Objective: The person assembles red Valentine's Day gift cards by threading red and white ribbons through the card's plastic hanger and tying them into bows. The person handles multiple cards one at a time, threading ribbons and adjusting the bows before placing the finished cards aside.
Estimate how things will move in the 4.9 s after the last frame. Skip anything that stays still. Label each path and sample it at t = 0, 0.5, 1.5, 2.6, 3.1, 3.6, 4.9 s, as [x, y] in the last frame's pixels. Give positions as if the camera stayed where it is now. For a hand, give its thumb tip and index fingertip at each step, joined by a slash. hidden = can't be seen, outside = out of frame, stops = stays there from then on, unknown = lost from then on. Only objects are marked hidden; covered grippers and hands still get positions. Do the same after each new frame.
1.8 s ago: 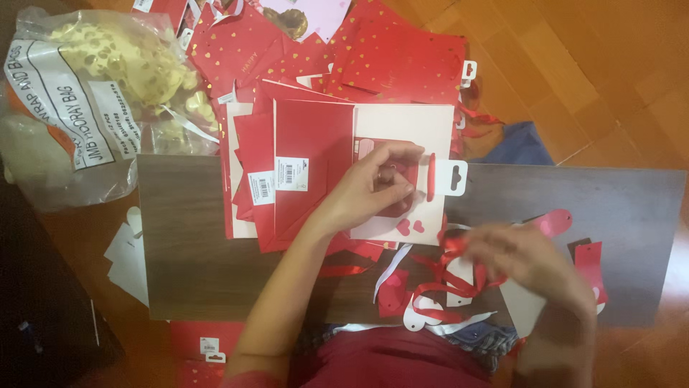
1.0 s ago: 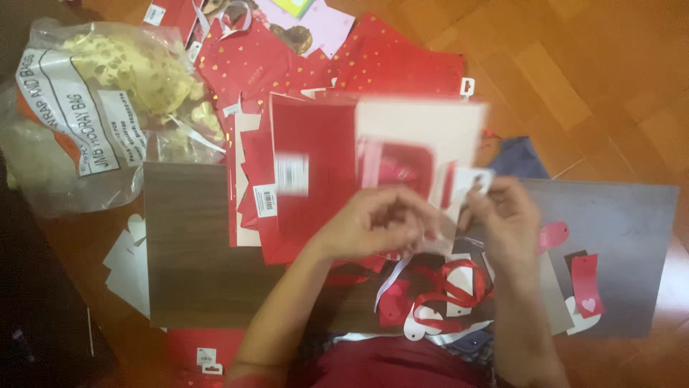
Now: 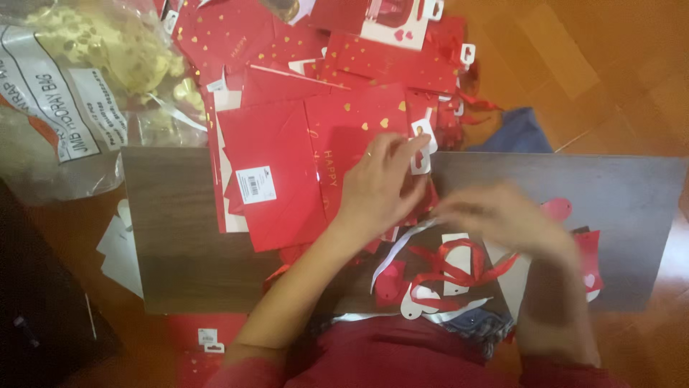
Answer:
white ribbon: [404, 239] [451, 234] [402, 156] [413, 216] [399, 246] [385, 238] [399, 249]
left hand: [423, 179]/[422, 139] [410, 163]/[407, 132] [408, 166]/[398, 165] [360, 132]/[363, 138] [399, 161]/[405, 168] [402, 163]/[410, 171] [402, 190]/[412, 193]
right hand: [449, 219]/[437, 211] [408, 266]/[408, 257] [417, 175]/[425, 168] [442, 302]/[428, 288] [440, 202]/[419, 185] [423, 211]/[400, 196] [420, 195]/[427, 176]

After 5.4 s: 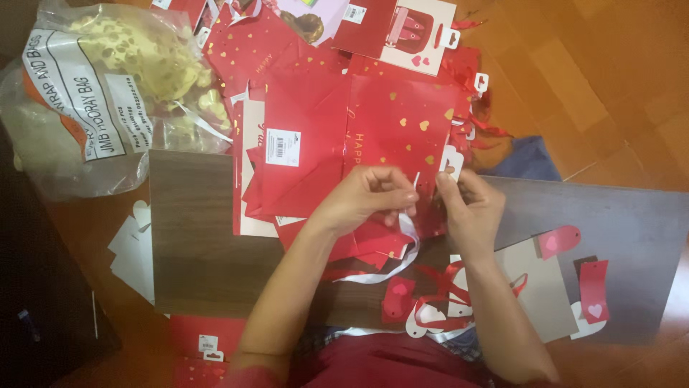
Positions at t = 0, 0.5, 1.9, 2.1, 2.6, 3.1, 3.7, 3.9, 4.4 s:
white ribbon: [404, 259] [411, 259] [406, 268] [407, 264] [403, 261] [401, 265] [404, 271] [402, 273] [397, 273]
left hand: [413, 194]/[413, 196] [413, 193]/[428, 175] [412, 181]/[401, 173] [408, 169]/[399, 164] [405, 170]/[395, 165] [406, 178]/[395, 164] [416, 196]/[409, 185] stops
right hand: [443, 174]/[437, 179] [442, 175]/[435, 179] [434, 180]/[433, 179] [434, 180]/[433, 181] [445, 195]/[434, 174] [442, 192]/[434, 171] [439, 188]/[434, 173] stops

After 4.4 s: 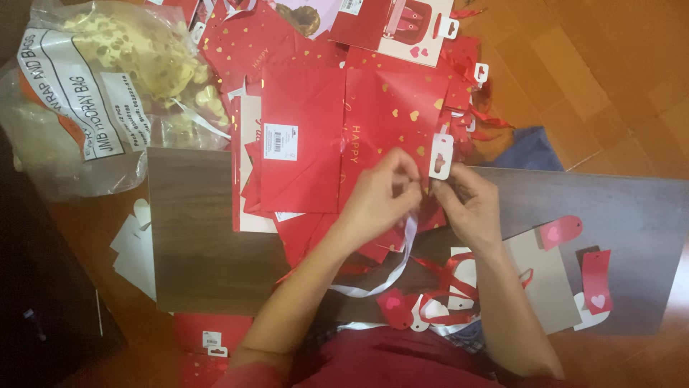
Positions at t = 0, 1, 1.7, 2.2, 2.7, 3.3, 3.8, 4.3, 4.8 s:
red gift bag with gold hearts: [353, 143] [364, 147] [365, 150] [366, 149] [368, 147] stops
white ribbon: [398, 269] [402, 243] [411, 212] [399, 194] [398, 184] [392, 204] [403, 163] [402, 179] [419, 198]
left hand: [417, 190]/[410, 181] [420, 182]/[423, 178] [407, 178]/[431, 169] [379, 164]/[397, 143] [365, 148]/[386, 150] [372, 149]/[382, 153] [355, 133]/[369, 133] [377, 142]/[382, 117] [411, 173]/[411, 157]
right hand: [435, 183]/[431, 170] [462, 171]/[463, 160] [478, 177]/[476, 169] [428, 202]/[422, 193] [439, 197]/[431, 193] [448, 169]/[470, 127] [428, 186]/[424, 179] [413, 205]/[418, 172] [442, 173]/[437, 172]

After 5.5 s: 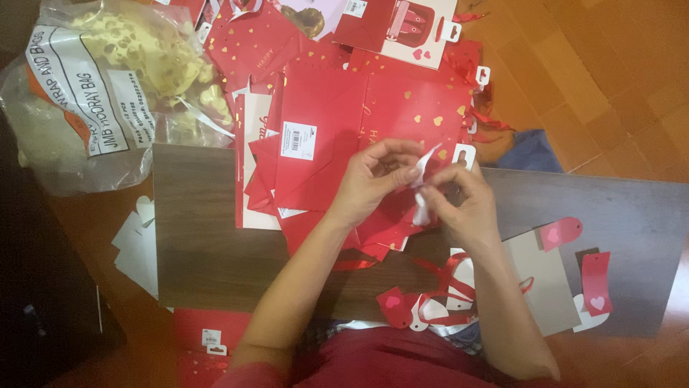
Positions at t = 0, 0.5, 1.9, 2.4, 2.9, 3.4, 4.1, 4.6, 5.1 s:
red gift bag with gold hearts: [370, 143] [372, 145] [365, 145] [365, 145] [365, 146] [358, 155] [351, 175] stops
white ribbon: [421, 192] [403, 199] [409, 207] [404, 210] [407, 205] [405, 203] [397, 216] stops
left hand: [413, 171]/[418, 150] [406, 170]/[424, 159] [402, 183]/[415, 176] [396, 179]/[407, 178] [396, 179]/[404, 174] [399, 179]/[407, 178] [409, 169]/[412, 161] [411, 169]/[404, 165] [417, 171]/[416, 166]
right hand: [426, 186]/[433, 180] [443, 173]/[449, 151] [434, 181]/[437, 158] [430, 183]/[428, 162] [428, 183]/[426, 163] [428, 189]/[427, 167] [435, 181]/[438, 154] [433, 189]/[439, 158] [438, 171]/[435, 159]

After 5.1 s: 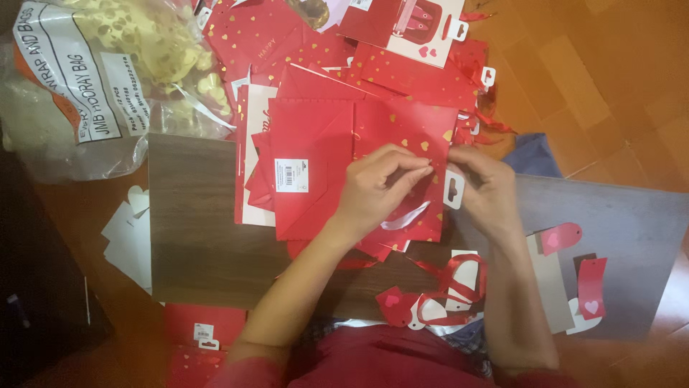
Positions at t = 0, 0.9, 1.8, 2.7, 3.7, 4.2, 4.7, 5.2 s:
red gift bag with gold hearts: [360, 171] [367, 173] [367, 172] [361, 174] [453, 86] [434, 51] [428, 33] [428, 33]
white ribbon: [405, 219] [411, 197] [430, 179] [442, 212] [513, 138] [472, 95] [464, 101] [464, 101]
red gift bag with gold hearts: hidden hidden hidden hidden [346, 198] [353, 181] [350, 181] [341, 166]
red ribbon: [458, 272] [458, 272] [458, 272] [458, 272] [458, 272] [458, 272] [437, 274] [461, 237]
left hand: [425, 171]/[424, 166] [426, 164]/[437, 145] [419, 160]/[439, 139] [421, 168]/[436, 144] [394, 177]/[405, 166] [434, 179]/[436, 147] [455, 220]/[443, 161] [440, 199]/[433, 146]
right hand: [444, 171]/[441, 159] [454, 158]/[459, 152] [455, 219]/[465, 204] [469, 280]/[472, 275] [525, 162]/[522, 161] [524, 121]/[545, 95] [418, 276]/[423, 261] [483, 187]/[492, 184]

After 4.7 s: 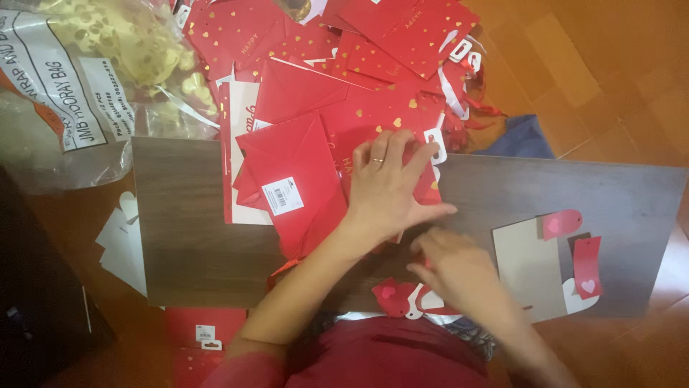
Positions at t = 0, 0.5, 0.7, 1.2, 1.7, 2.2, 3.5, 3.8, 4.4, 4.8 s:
red gift bag with gold hearts: [339, 176] [329, 161] [327, 165] [324, 166] [323, 157] [333, 155] [339, 155] [339, 155] [331, 155] [330, 153]
red ribbon: [428, 264] [440, 223] [465, 198] [468, 146] [413, 166] [399, 175] [379, 154] [395, 161] [379, 168] [372, 145]
left hand: [447, 209]/[432, 150] [431, 188]/[420, 135] [421, 182]/[407, 135] [405, 167]/[396, 151] [391, 149]/[390, 138] [402, 184]/[403, 163] [317, 114]/[327, 114] [352, 111]/[352, 112] [368, 111]/[375, 102] [382, 121]/[381, 93]
right hand: [414, 267]/[419, 252] [473, 174]/[481, 171] [495, 123]/[486, 127] [465, 133]/[459, 121] [409, 166]/[410, 158] [424, 175]/[423, 165] [417, 187]/[411, 160] [408, 190]/[401, 177] [421, 168]/[429, 118] [428, 121]/[426, 94]

